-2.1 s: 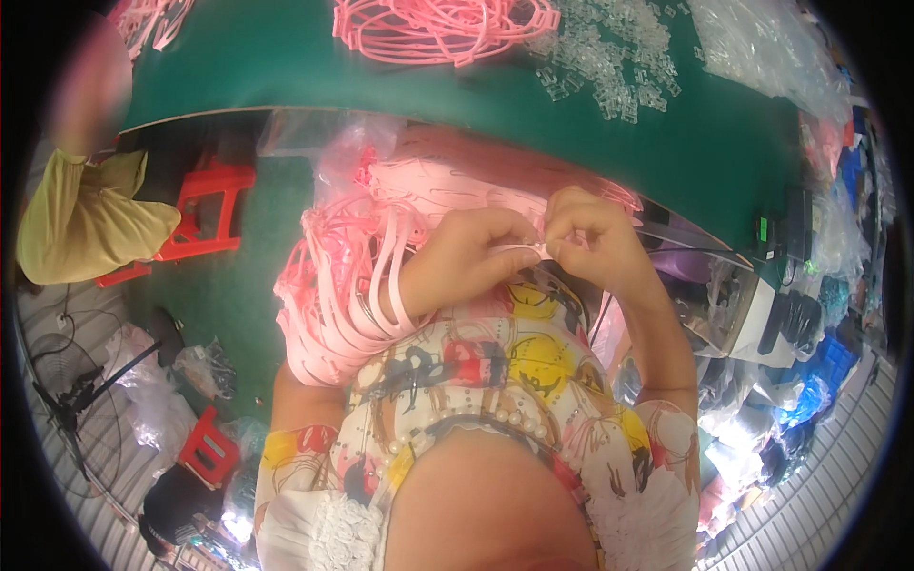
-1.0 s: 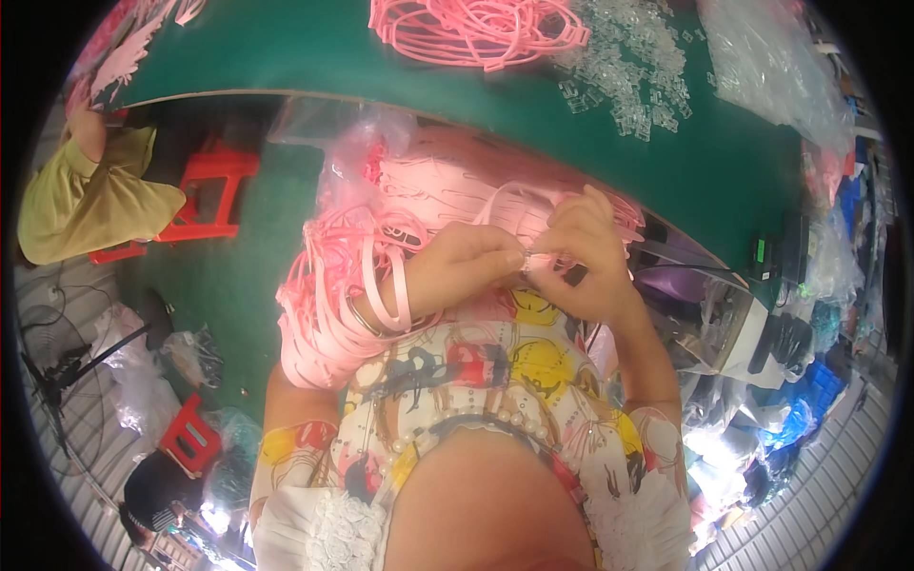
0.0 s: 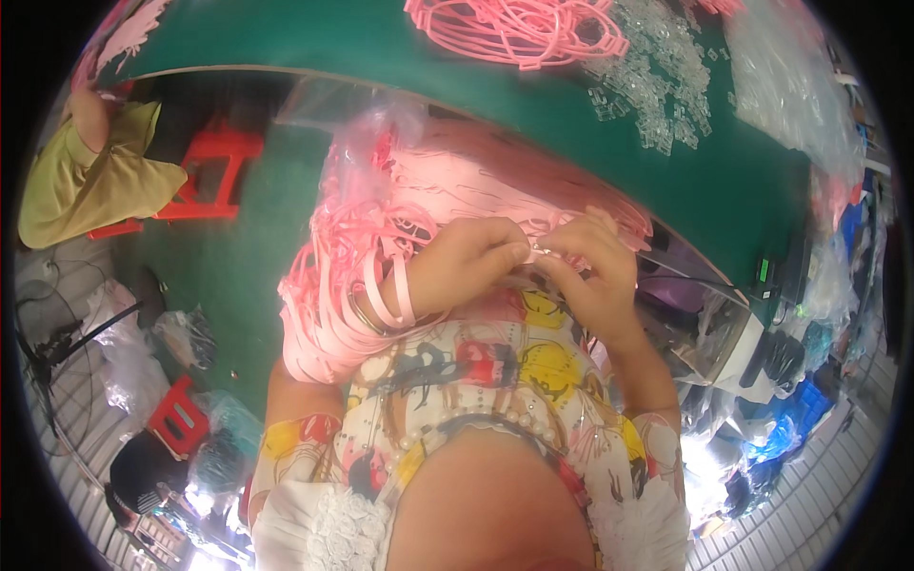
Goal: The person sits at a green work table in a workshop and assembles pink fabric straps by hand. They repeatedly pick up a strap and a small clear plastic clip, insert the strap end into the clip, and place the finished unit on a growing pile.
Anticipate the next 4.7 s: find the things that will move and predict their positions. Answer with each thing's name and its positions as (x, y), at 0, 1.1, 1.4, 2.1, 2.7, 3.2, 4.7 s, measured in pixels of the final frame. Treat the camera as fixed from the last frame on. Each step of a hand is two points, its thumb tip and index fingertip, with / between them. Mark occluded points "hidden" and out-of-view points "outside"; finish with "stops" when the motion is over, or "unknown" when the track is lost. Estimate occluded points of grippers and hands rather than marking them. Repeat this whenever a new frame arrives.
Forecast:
pink fabric strap: (537, 253) (486, 219) (416, 201) (461, 114) (498, 52) hidden hidden
small clear plastic clip: (536, 250) (494, 214) (381, 146) hidden hidden hidden hidden
left hand: (526, 251)/(528, 266) (473, 233)/(479, 242) (380, 183)/(413, 156) (544, 248)/(565, 230) (462, 87)/(465, 60) (448, 197)/(478, 172) (527, 288)/(534, 282)
right hand: (542, 261)/(545, 248) (504, 219)/(498, 187) (429, 267)/(432, 242) (443, 127)/(450, 111) (524, 55)/(520, 42) (517, 192)/(502, 167) (617, 308)/(601, 299)

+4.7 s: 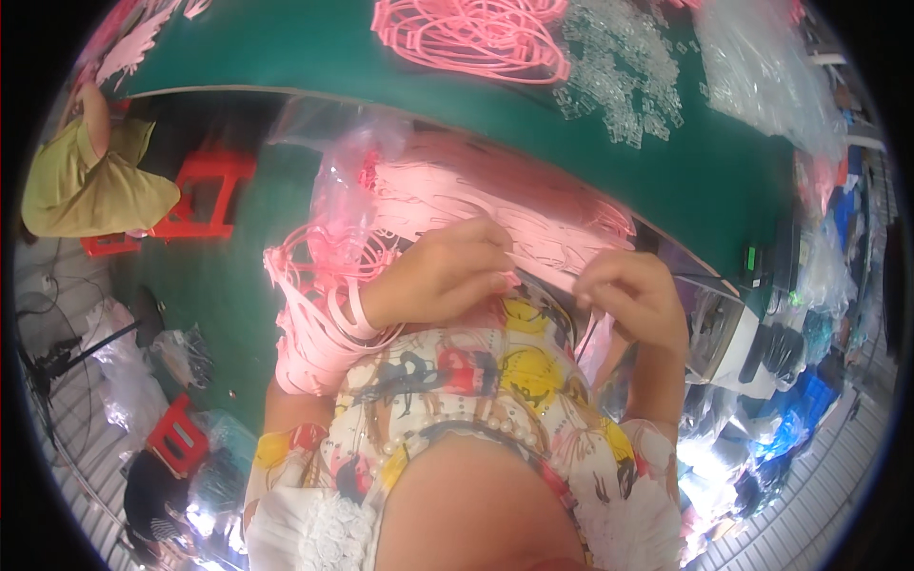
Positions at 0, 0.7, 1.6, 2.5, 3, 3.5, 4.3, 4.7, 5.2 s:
pink fabric strap: (511, 278) (469, 272) (471, 260) (450, 250) (453, 259) (477, 279) (478, 267) (467, 275) (469, 267)
small clear plastic clip: hidden hidden hidden hidden hidden hidden (507, 184) (460, 256) (464, 253)
left hand: (503, 285)/(510, 280) (441, 276)/(456, 273) (461, 254)/(465, 244) (425, 260)/(424, 277) (428, 275)/(428, 281) (458, 297)/(456, 295) (456, 283)/(453, 289) (458, 285)/(454, 288) (453, 275)/(459, 276)
right hand: (594, 301)/(578, 293) (494, 265)/(489, 271) (478, 251)/(484, 241) (490, 223)/(482, 224) (500, 224)/(487, 217) (561, 114)/(570, 100) (517, 185)/(516, 178) (476, 261)/(473, 251) (496, 279)/(473, 246)

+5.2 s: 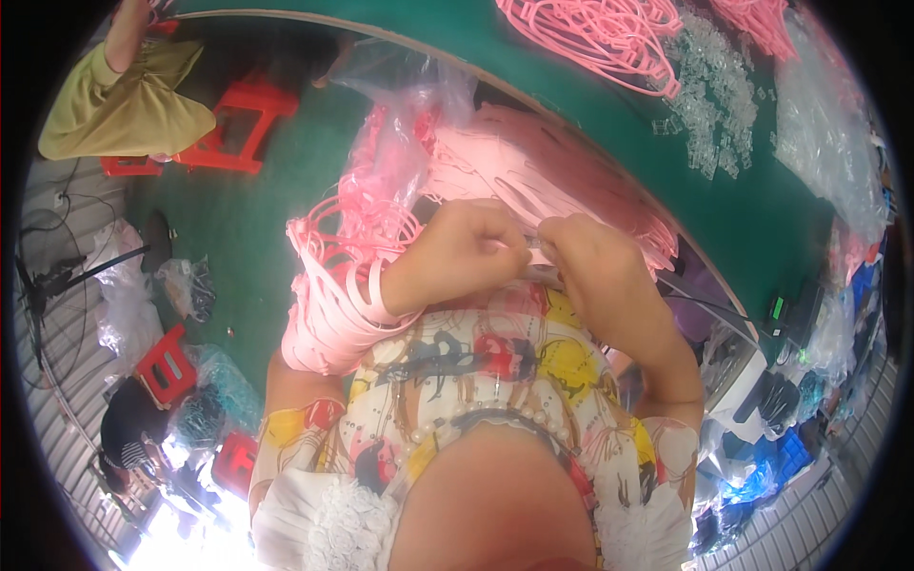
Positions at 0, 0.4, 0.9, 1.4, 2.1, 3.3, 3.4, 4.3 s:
pink fabric strap: (534, 256) (535, 251) (528, 261) (532, 254) (540, 258) (534, 215) (544, 213) (544, 225)
small clear plastic clip: (534, 240) (535, 240) (525, 246) (529, 245) (537, 252) (538, 211) (540, 213) (537, 224)
left hand: (516, 259)/(519, 261) (519, 254)/(520, 259) (503, 263)/(507, 270) (504, 257)/(512, 263) (526, 252)/(533, 243) (528, 218)/(531, 213) (528, 218)/(534, 209) (526, 232)/(529, 216)
right hand: (559, 274)/(547, 236) (557, 261)/(549, 234) (545, 258)/(535, 248) (548, 246)/(541, 238) (552, 249)/(550, 247) (549, 218)/(547, 211) (548, 222)/(546, 205) (542, 238)/(540, 215)

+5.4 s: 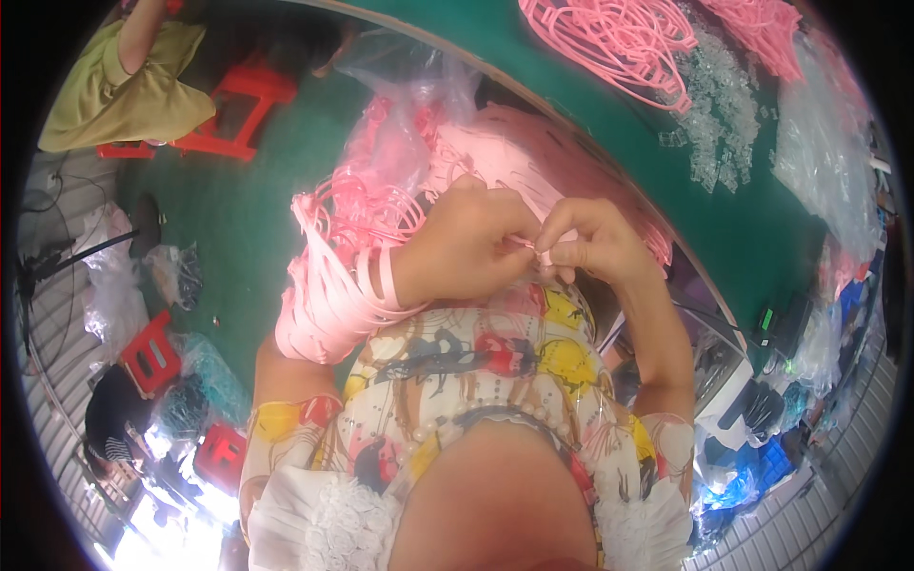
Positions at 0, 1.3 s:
pink fabric strap: (540, 257) (647, 288)
left hand: (530, 253)/(528, 238) (399, 112)/(407, 99)
right hand: (552, 252)/(544, 252) (762, 287)/(744, 273)

